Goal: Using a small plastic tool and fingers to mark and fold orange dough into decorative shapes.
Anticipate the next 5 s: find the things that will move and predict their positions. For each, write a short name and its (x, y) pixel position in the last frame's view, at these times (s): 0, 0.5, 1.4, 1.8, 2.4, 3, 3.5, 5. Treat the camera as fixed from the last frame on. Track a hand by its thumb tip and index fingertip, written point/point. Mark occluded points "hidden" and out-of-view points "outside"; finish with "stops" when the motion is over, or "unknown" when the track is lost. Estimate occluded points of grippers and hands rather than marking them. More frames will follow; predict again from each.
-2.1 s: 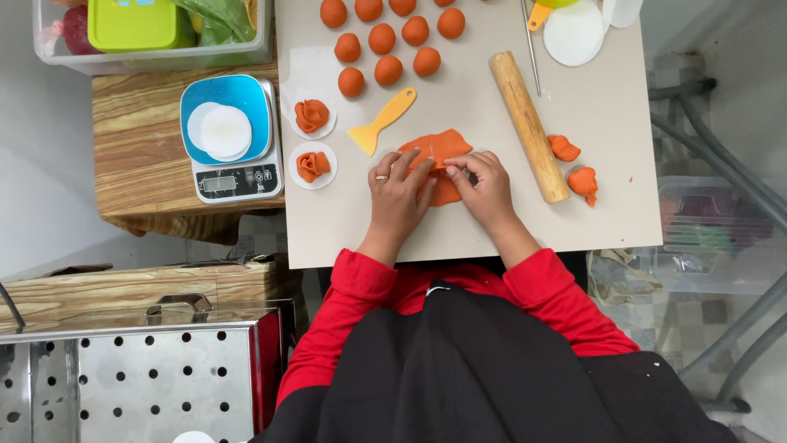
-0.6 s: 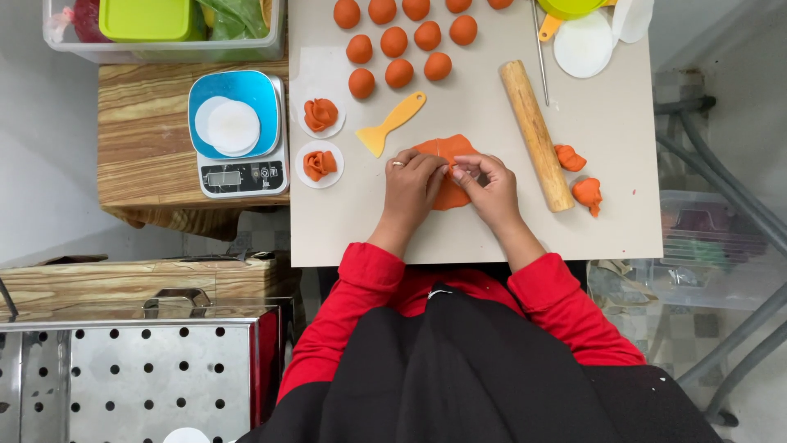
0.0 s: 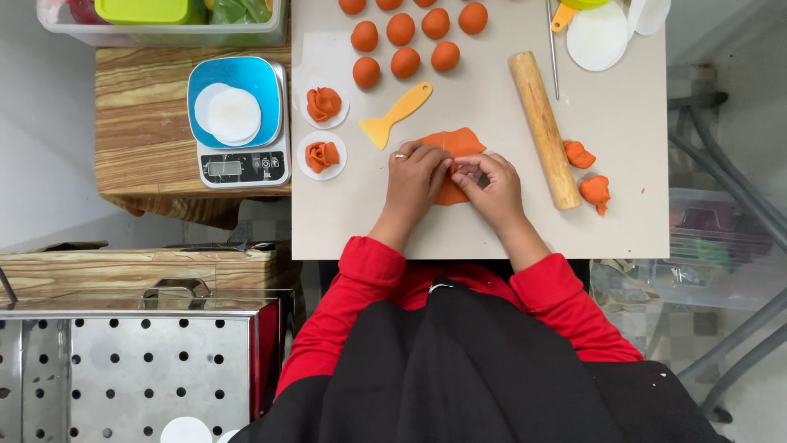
left hand: (448, 158)/(449, 161) (453, 163)/(449, 159) (449, 165)/(449, 161) (446, 167)/(451, 163) (446, 161)/(450, 160) (446, 162)/(450, 161) (446, 163)/(451, 162) (432, 158)/(443, 156)
right hand: (453, 177)/(457, 163) (459, 170)/(466, 155) (461, 164)/(462, 155) (462, 164)/(462, 154) (455, 172)/(457, 166) stops

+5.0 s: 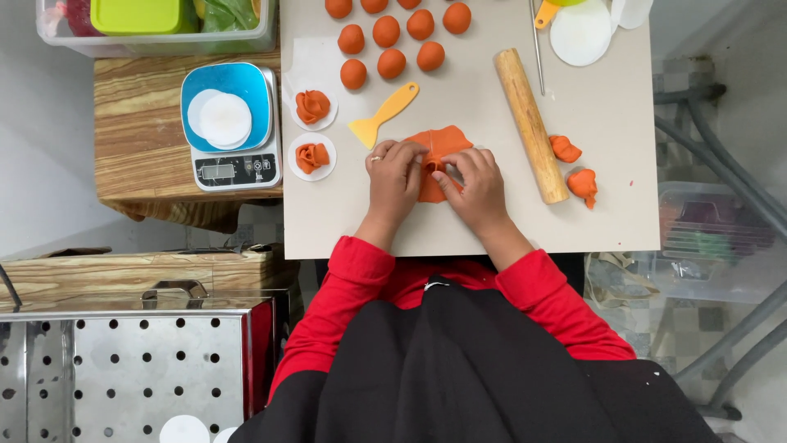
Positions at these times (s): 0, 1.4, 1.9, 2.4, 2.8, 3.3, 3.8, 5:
left hand: (416, 156)/(427, 153) (434, 160)/(435, 160) (435, 161)/(435, 162) (411, 160)/(423, 149) (415, 164)/(426, 147) (417, 164)/(426, 146) (417, 164)/(426, 145) (421, 172)/(415, 146)
right hand: (434, 172)/(444, 162) (435, 170)/(443, 164) (438, 170)/(451, 156) (449, 161)/(448, 158) (453, 165)/(444, 160) (458, 169)/(441, 162) stops

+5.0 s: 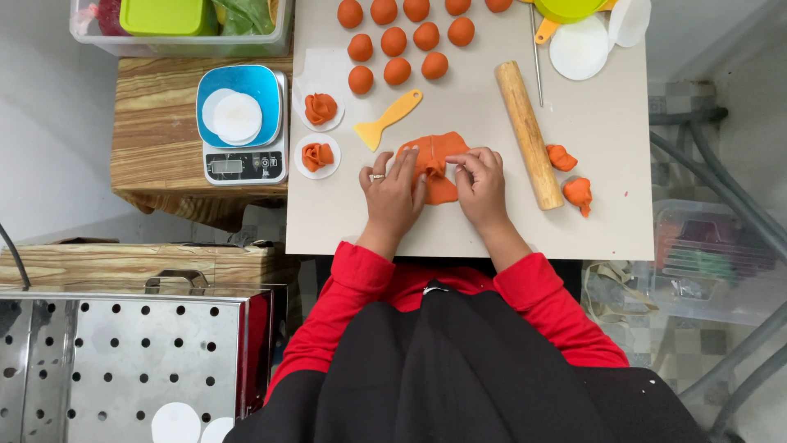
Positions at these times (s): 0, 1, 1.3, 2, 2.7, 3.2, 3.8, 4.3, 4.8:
left hand: (421, 174)/(417, 149) (409, 178)/(395, 154) (406, 179)/(391, 165) (400, 179)/(394, 177) (399, 179)/(395, 165) (400, 177)/(396, 178) (393, 174)/(390, 168) (407, 179)/(398, 167) (412, 182)/(406, 171)
right hand: (462, 170)/(448, 163) (466, 167)/(453, 162) (465, 167)/(454, 162) (462, 169)/(452, 164) (464, 169)/(452, 163) (464, 170)/(452, 164) (463, 167)/(451, 163) (463, 167)/(452, 163) (427, 171)/(417, 150)

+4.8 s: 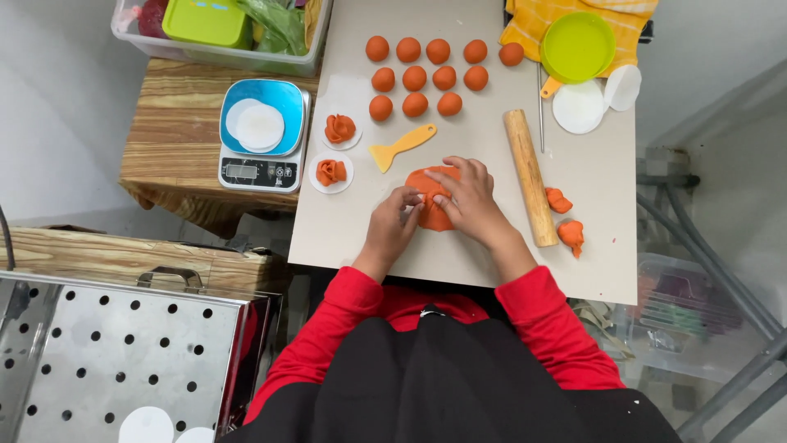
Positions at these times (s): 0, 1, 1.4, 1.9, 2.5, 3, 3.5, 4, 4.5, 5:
left hand: (420, 206)/(416, 194) (421, 205)/(420, 194) (423, 205)/(420, 200) (422, 203)/(419, 203) (421, 206)/(419, 205) (420, 208)/(417, 211) stops
right hand: (437, 197)/(429, 177) (426, 201)/(416, 194) (426, 197)/(427, 197) (419, 199)/(425, 199) (418, 200)/(423, 197) (420, 197)/(428, 200) (424, 194)/(429, 196) stops

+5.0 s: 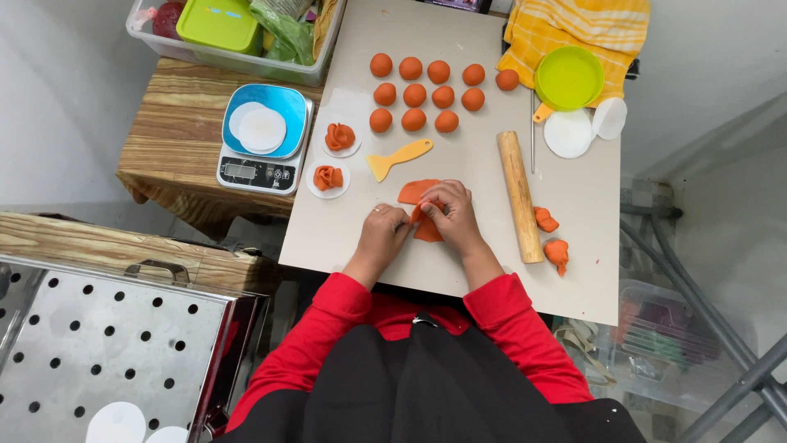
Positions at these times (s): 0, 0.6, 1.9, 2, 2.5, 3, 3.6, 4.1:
left hand: (410, 223)/(407, 225) (410, 223)/(409, 213) (414, 217)/(408, 223) (419, 217)/(408, 222) (415, 213)/(409, 222) (416, 212)/(412, 210) (417, 211)/(411, 199) (415, 211)/(410, 216)

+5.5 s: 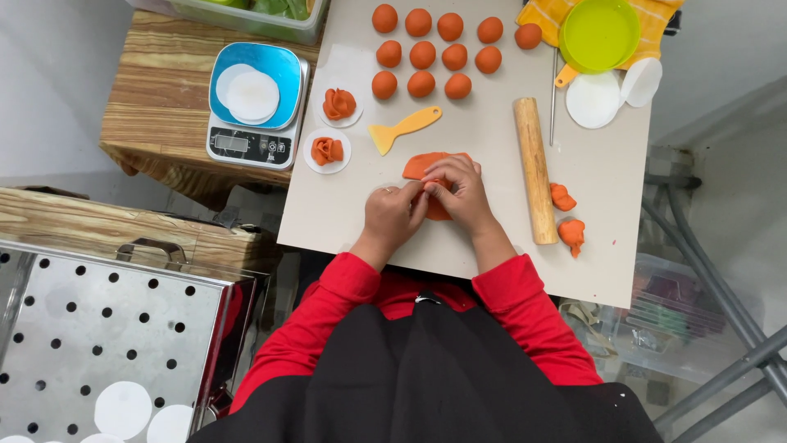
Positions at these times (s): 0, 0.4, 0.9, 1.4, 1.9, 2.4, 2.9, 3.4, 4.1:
left hand: (423, 196)/(420, 192) (425, 195)/(419, 187) (421, 195)/(419, 191) (421, 194)/(419, 187) (419, 194)/(417, 191) (423, 192)/(419, 184) (421, 195)/(416, 192) (424, 195)/(418, 181) (433, 204)/(427, 176)
right hand: (421, 187)/(424, 180) (424, 185)/(427, 184) (420, 188)/(425, 176) (421, 186)/(426, 183) (422, 184)/(423, 179) (421, 184)/(424, 178) (424, 182)/(426, 184) (425, 178)/(426, 175) (436, 170)/(439, 168)

